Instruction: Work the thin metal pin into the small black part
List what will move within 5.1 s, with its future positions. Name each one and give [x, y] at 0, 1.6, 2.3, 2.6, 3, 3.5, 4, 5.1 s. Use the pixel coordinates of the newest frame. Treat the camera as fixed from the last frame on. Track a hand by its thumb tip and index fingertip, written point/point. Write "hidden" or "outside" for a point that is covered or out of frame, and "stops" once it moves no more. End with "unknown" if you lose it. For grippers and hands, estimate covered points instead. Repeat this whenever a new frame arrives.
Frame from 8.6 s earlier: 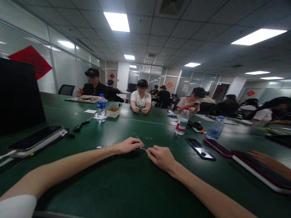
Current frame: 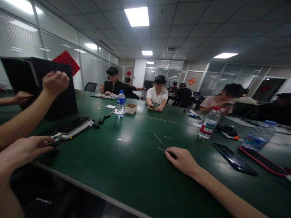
small black part: [47, 144] hidden [158, 141] [162, 143] [160, 143] stops
thin metal pin with black handle: [168, 153] [167, 152] [173, 147] [175, 148] [172, 148] [171, 147] [171, 147] [169, 149]
right hand: [180, 151]/[179, 151] [180, 151]/[179, 152] [187, 148]/[187, 151] [190, 148]/[194, 153] [186, 148]/[192, 155] [185, 147]/[189, 154] [186, 147]/[190, 153] [186, 151]/[190, 156]

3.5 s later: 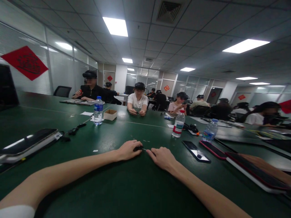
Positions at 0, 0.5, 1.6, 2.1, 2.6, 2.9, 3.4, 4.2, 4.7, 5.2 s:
small black part: [138, 148] [138, 148] [136, 149] [137, 154] [138, 147] [138, 146] [138, 146] [138, 146] [137, 147] [138, 149]
thin metal pin with black handle: [150, 151] [150, 151] [148, 154] [145, 156] [149, 152] [149, 151] [149, 150] [148, 150] [147, 152] [147, 153]
left hand: [156, 149]/[157, 145] [156, 149]/[156, 147] [156, 152]/[156, 151] [157, 160]/[158, 156] [157, 150]/[158, 148] [156, 148]/[159, 145] [156, 148]/[159, 145] [157, 148]/[158, 146] stops
right hand: [162, 149]/[167, 155] [162, 149]/[167, 154] [163, 153]/[167, 157] [158, 154]/[161, 158] [161, 151]/[165, 156] [162, 149]/[164, 154] [162, 148]/[165, 153] [162, 150]/[165, 153] [161, 151]/[165, 155] [160, 151]/[164, 156]

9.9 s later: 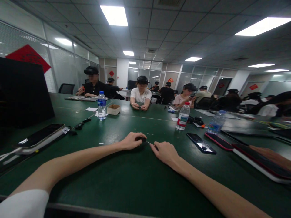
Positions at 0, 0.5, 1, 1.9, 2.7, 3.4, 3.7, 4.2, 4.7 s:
left hand: [156, 139]/[161, 137] [155, 140]/[160, 138] [155, 140]/[160, 138] [155, 140]/[160, 137] [155, 139]/[160, 136] [157, 139]/[159, 135] [158, 139]/[160, 135] [159, 133]/[160, 139] [158, 133]/[158, 142]

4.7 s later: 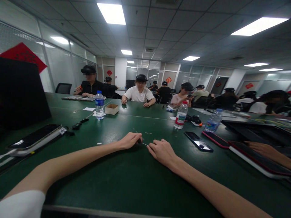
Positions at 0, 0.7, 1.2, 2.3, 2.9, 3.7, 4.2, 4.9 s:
thin metal pin with black handle: [149, 147] [151, 144] stops
left hand: [156, 132]/[157, 141] [157, 142]/[159, 139] stops
right hand: [163, 144]/[166, 147] [164, 143]/[167, 144] [168, 143]/[167, 140] [169, 142]/[166, 139] [168, 144]/[166, 141] stops

